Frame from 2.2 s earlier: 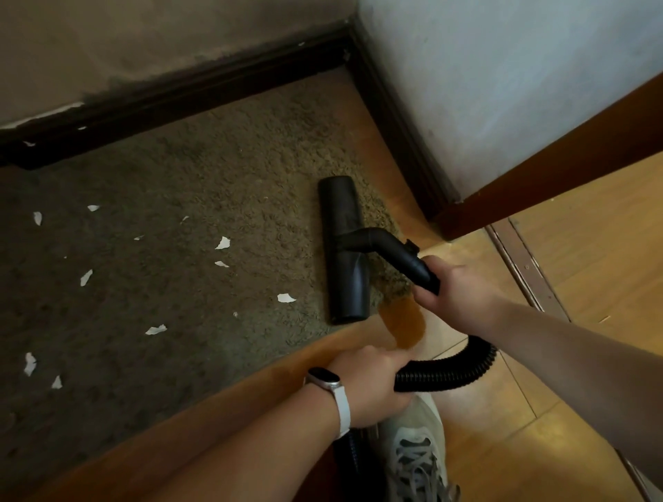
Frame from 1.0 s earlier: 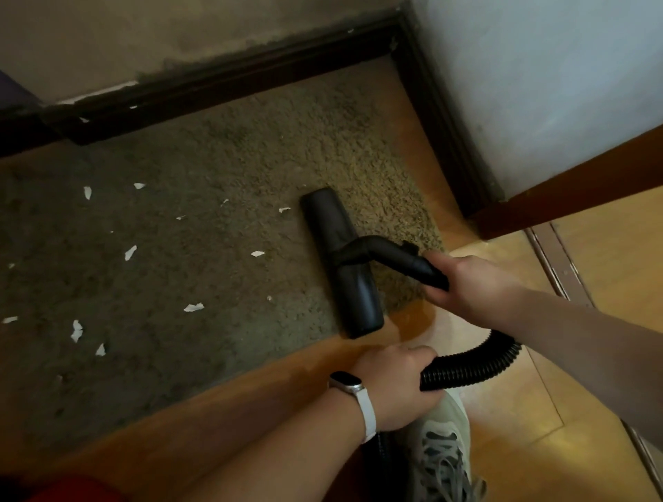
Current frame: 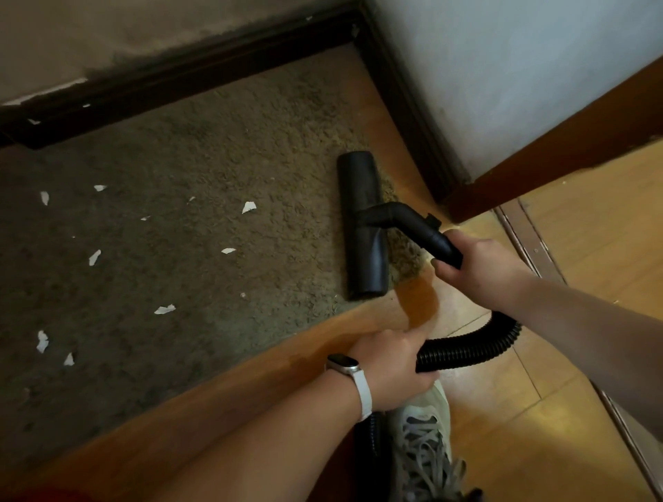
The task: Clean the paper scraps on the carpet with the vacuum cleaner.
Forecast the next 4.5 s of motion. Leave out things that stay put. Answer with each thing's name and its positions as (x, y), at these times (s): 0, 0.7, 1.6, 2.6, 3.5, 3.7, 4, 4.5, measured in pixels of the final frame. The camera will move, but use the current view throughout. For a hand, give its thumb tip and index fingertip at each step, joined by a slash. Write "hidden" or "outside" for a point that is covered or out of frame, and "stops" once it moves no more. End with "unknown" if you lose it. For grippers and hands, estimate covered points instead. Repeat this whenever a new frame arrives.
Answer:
black vacuum cleaner nozzle with hose: (396, 214) (392, 229) (364, 220) (405, 224) (431, 208) (418, 206) (378, 222) (395, 225)
left hand: (439, 365)/(431, 342) (433, 375)/(421, 365) (412, 371)/(400, 359) (446, 360)/(434, 348) (458, 361)/(449, 350) (448, 359)/(439, 349) (433, 359)/(419, 351) (446, 365)/(433, 355)
right hand: (436, 263)/(441, 251) (433, 277)/(441, 270) (404, 267)/(413, 261) (449, 272)/(461, 265) (470, 260)/(482, 252) (458, 257)/(469, 249) (424, 266)/(433, 258) (440, 273)/(449, 264)

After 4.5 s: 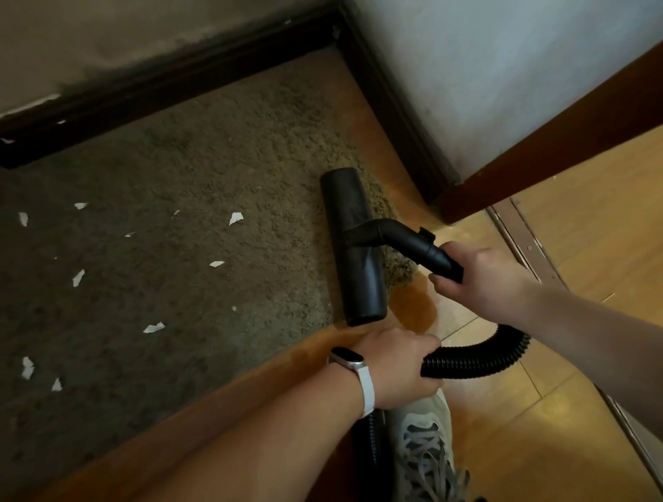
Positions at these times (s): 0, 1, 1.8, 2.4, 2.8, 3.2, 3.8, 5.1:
black vacuum cleaner nozzle with hose: (385, 231) (366, 236) (407, 215) (412, 229) (399, 222) (319, 183) (185, 268) (196, 196)
left hand: (443, 372)/(429, 362) (437, 368)/(424, 360) (456, 376)/(444, 366) (463, 379)/(448, 370) (444, 373)/(431, 365) (381, 352)/(374, 337) (313, 342)/(294, 344) (292, 314)/(281, 312)
right hand: (433, 278)/(441, 268) (416, 275)/(423, 266) (448, 264)/(460, 255) (455, 276)/(463, 267) (435, 269)/(445, 264) (356, 228)/(364, 226) (255, 272)/(259, 261) (257, 223)/(266, 211)

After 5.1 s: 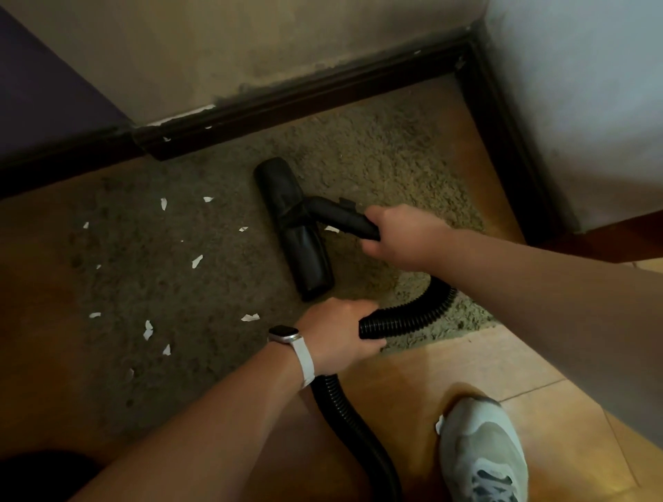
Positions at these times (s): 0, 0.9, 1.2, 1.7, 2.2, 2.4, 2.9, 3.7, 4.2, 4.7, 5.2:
black vacuum cleaner nozzle with hose: (315, 208) (246, 241) (170, 263) (95, 362) (115, 330) (127, 314) (174, 262) (213, 222) (152, 273) (204, 256) (205, 262)
left hand: (385, 335)/(373, 329) (339, 355)/(334, 344) (287, 360)/(276, 362) (235, 384)/(229, 375) (256, 358)/(248, 354) (266, 352)/(252, 357) (305, 327)/(291, 330) (339, 316)/(327, 314) (295, 340)/(285, 337) (332, 336)/(320, 338) (332, 340)/(319, 339)
right hand: (363, 240)/(372, 230) (301, 265)/(310, 251) (235, 278)/(244, 263) (160, 341)/(162, 325) (178, 310)/(178, 295) (189, 299)/(190, 283) (236, 258)/(239, 244) (276, 234)/(281, 224) (213, 269)/(218, 253) (266, 260)/(272, 248) (266, 264)/(274, 252)

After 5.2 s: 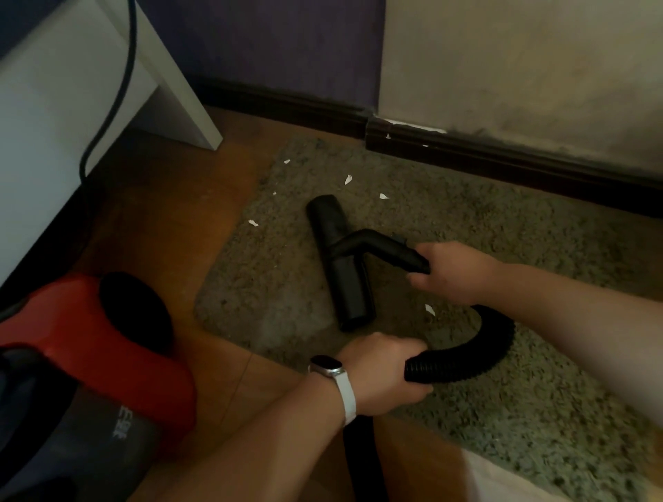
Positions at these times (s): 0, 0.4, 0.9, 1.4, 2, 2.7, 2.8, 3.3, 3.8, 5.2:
black vacuum cleaner nozzle with hose: (366, 240) (427, 232) (431, 230) (394, 190) (301, 156) (370, 177) (387, 183) (447, 205) (386, 200) (370, 175)
left hand: (430, 383)/(417, 373) (483, 387)/(466, 380) (480, 388)/(466, 375) (432, 352)/(426, 338) (343, 296)/(336, 288) (390, 321)/(381, 314) (410, 330)/(401, 322) (457, 359)/(443, 351) (414, 348)/(405, 338) (411, 317)/(406, 306)
right hand: (408, 275)/(419, 271) (467, 274)/(477, 273) (471, 272)/(478, 267) (426, 232)/(438, 233) (328, 192)/(341, 189) (397, 213)/(410, 214) (414, 221)/(428, 224) (475, 249)/(487, 256) (416, 237)/(428, 240) (400, 209)/(411, 207)

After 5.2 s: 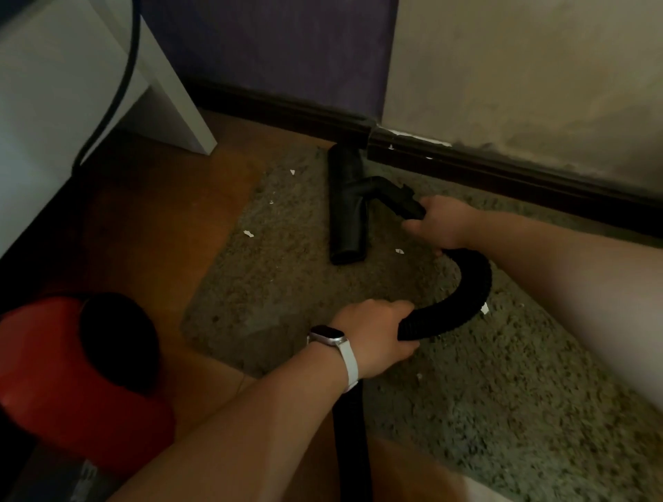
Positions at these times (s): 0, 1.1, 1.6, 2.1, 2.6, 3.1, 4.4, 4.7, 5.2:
black vacuum cleaner nozzle with hose: (375, 187) (385, 273) (413, 301) (419, 320) (470, 303) (467, 303) (561, 303) (517, 291) (567, 301)
left hand: (418, 339)/(412, 327) (442, 415)/(445, 405) (439, 465)/(440, 430) (472, 452)/(458, 418) (516, 470)/(492, 438) (509, 462)/(489, 423) (560, 466)/(539, 430) (531, 450)/(516, 414) (564, 480)/(546, 446)
right hand: (404, 223)/(415, 221) (432, 316)/(444, 314) (467, 349)/(475, 342) (470, 362)/(481, 353) (512, 349)/(521, 345) (513, 356)/(525, 352) (599, 365)/(607, 361) (559, 347)/(571, 350) (606, 364)/(611, 360)

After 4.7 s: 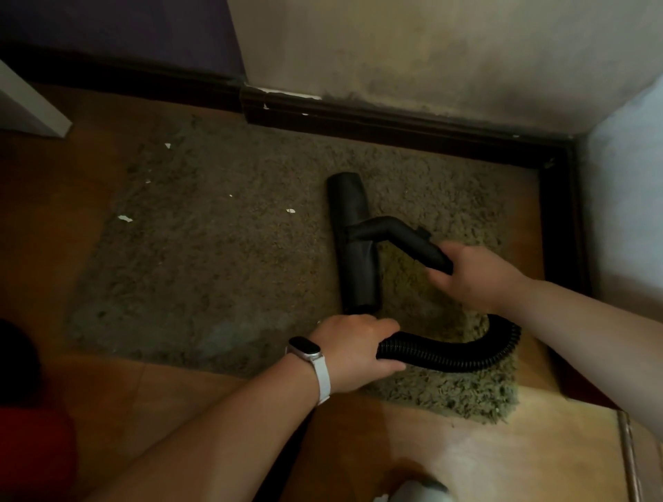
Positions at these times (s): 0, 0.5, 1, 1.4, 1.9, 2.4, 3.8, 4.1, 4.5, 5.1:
black vacuum cleaner nozzle with hose: (386, 228) (427, 229) (353, 193) (291, 198) (344, 192) (304, 193) (238, 214) (157, 192) (101, 198) (153, 185)
left hand: (405, 360)/(397, 334) (430, 376)/(421, 354) (373, 341)/(364, 320) (332, 328)/(324, 306) (362, 334)/(355, 311) (337, 330)/(331, 307) (299, 337)/(291, 311) (230, 325)/(224, 299) (174, 323)/(169, 307) (214, 320)/(209, 305)
right hand: (426, 270)/(435, 270) (463, 276)/(468, 272) (391, 235)/(398, 234) (331, 228)/(344, 223) (383, 230)/(392, 227) (344, 227)/(354, 223) (285, 242)/(299, 236) (206, 217)/(231, 211) (149, 217)/(174, 207) (201, 209)/(219, 197)

